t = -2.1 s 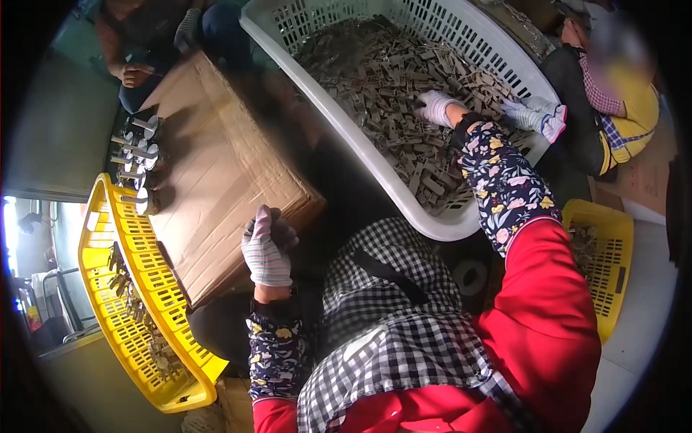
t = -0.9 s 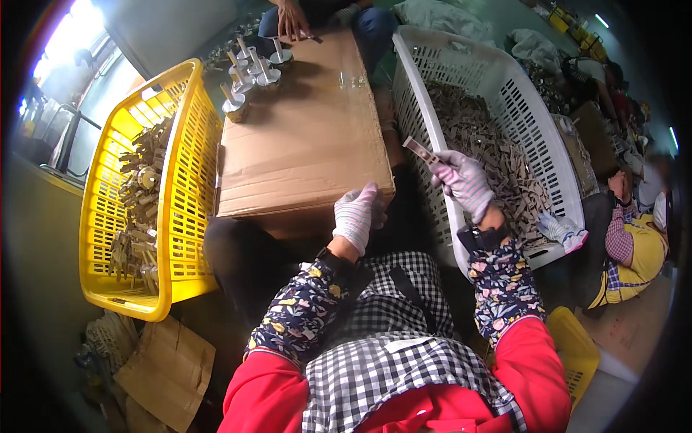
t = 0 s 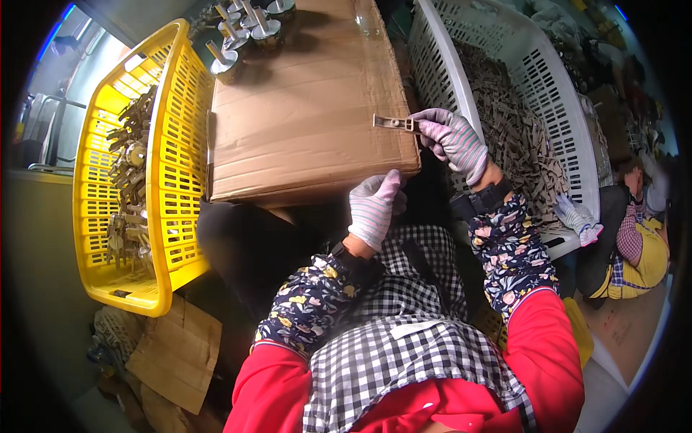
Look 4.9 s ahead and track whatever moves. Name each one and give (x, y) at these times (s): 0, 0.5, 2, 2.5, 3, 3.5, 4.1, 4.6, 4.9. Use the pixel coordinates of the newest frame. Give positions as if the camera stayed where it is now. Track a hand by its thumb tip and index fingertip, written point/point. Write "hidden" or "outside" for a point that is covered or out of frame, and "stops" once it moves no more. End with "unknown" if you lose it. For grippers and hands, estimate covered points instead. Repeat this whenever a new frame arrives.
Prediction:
beige plastic clip: hidden hidden hidden hidden hidden (438, 109) (388, 114) stops
left hand: (397, 172)/(400, 183) (396, 172)/(400, 185) (389, 171)/(393, 181) (381, 172)/(385, 186) (393, 174)/(396, 190) stops
right hand: (421, 123)/(416, 123) (413, 123)/(409, 124) (404, 131)/(408, 122) (495, 174)/(495, 167) (498, 170)/(502, 161) (460, 98)/(455, 94) (405, 110)/(404, 110) (404, 112)/(404, 112) (404, 107)/(404, 105)

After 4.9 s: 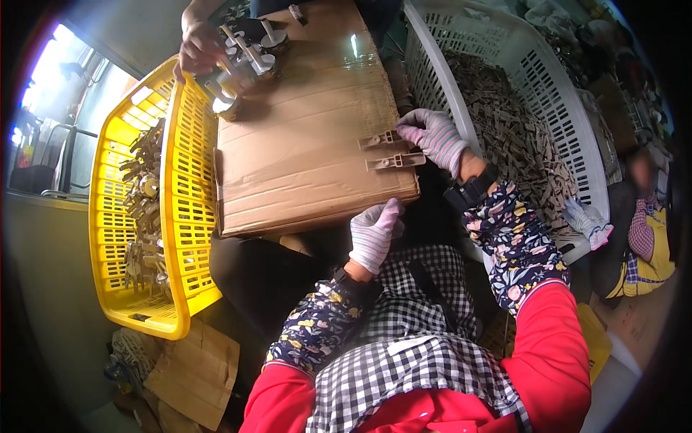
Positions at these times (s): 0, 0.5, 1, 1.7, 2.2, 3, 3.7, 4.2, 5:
left hand: (396, 202)/(401, 212) (396, 202)/(402, 213) (396, 204)/(402, 215) (393, 204)/(398, 214) (397, 197)/(401, 210) (393, 203)/(399, 214) (379, 200)/(385, 213) (390, 201)/(395, 216) (395, 204)/(401, 216)
right hand: (400, 130)/(401, 127) (403, 132)/(403, 131) (402, 137)/(403, 133) (399, 140)/(403, 136) (406, 139)/(413, 132) (473, 214)/(469, 210) (489, 164)/(492, 164) (456, 183)/(461, 172) (439, 110)/(433, 106)

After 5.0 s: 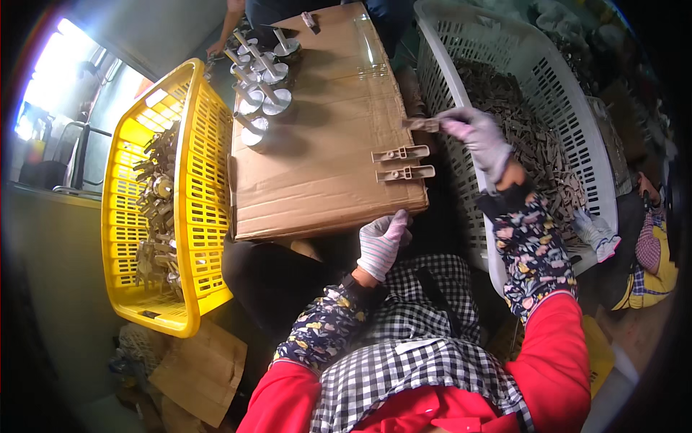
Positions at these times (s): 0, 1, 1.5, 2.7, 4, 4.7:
beige plastic clip: (426, 124) (394, 130) stops
beige plastic clip: hidden hidden hidden hidden (401, 105) (387, 115)
right hand: (449, 120)/(444, 116) (406, 125)/(406, 123) (407, 124)/(408, 124) (520, 181)/(520, 175) (416, 107)/(413, 104) (399, 112)/(398, 110)

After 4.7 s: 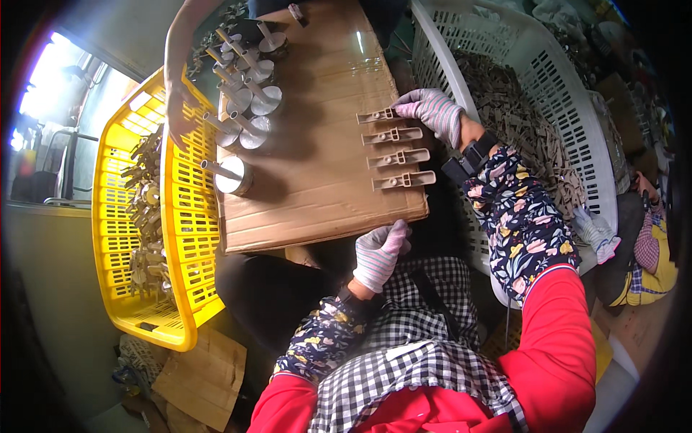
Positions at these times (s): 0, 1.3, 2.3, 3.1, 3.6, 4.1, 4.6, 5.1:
beige plastic clip: hidden hidden (388, 86) (376, 96) (383, 96) stops
left hand: (403, 223)/(407, 236) (391, 216)/(395, 230) (404, 226)/(409, 239) (404, 229)/(408, 239) (390, 215)/(395, 234) (381, 217)/(384, 227) (397, 223)/(401, 233) (399, 218)/(406, 230)
right hand: (395, 110)/(394, 108) (529, 173)/(526, 173) (405, 86)/(403, 87) (389, 95)/(389, 92) (433, 64)/(444, 50) (508, 184)/(512, 180) (501, 239)/(503, 231) (539, 144)/(534, 136)

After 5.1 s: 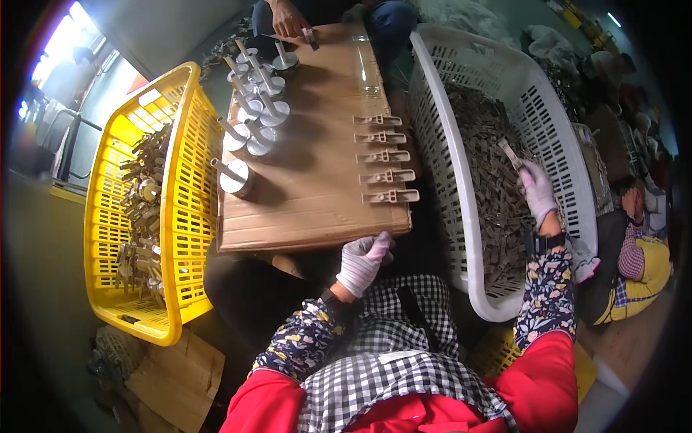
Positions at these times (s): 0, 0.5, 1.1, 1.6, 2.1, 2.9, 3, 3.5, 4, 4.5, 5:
beige plastic clip: (511, 155) (377, 107) (373, 108) (379, 108) (373, 106) stops
round metal piece with stem: (235, 176) (235, 176) (235, 176) (235, 176) (233, 185) (306, 233) (372, 176) (370, 185) stops
left hand: (386, 235)/(392, 247) (390, 246)/(395, 257) (389, 247)/(394, 256) (395, 242)/(398, 251) (398, 252)/(408, 228) (375, 232)/(386, 229) (395, 233)/(400, 244) (396, 238)/(403, 248) (393, 223)/(403, 232) (327, 163)/(340, 191) (379, 208)/(357, 184)
right hand: (521, 174)/(518, 167) (389, 103)/(388, 102) (383, 106)/(382, 104) (393, 106)/(401, 101) (235, 191)/(241, 170) (329, 251)/(296, 214) (386, 207)/(376, 152) (387, 204)/(370, 164) (403, 219)/(366, 171) (383, 207)/(363, 172) (377, 178)/(372, 165)

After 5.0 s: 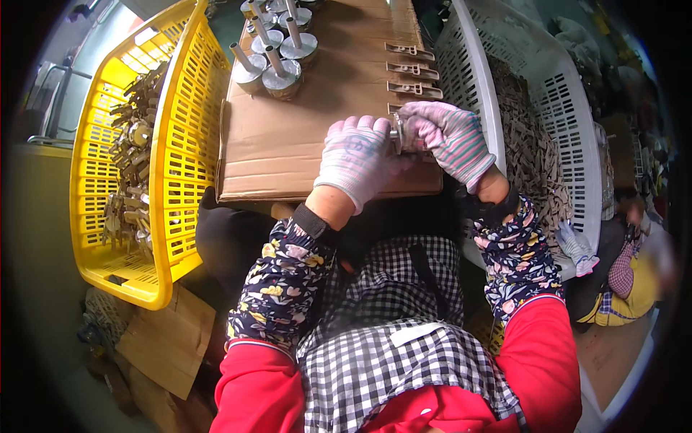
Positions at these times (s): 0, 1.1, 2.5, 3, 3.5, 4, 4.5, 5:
round metal piece with stem: (403, 134) (406, 103) (399, 73) (398, 58) (394, 40) (399, 22) outside (394, 32)
left hand: (406, 160)/(384, 131) (410, 117)/(388, 117) (393, 57)/(382, 72) (395, 52)/(385, 57) (394, 27)/(387, 44) (394, 10)/(383, 22) outside (389, 18)/(377, 34)
right hand: (411, 126)/(406, 111) (418, 131)/(415, 86) (409, 105)/(405, 44) (402, 78)/(408, 51) (407, 53)/(407, 36) (409, 29)/(403, 15) (408, 7)/(405, 2) (408, 54)/(405, 33)

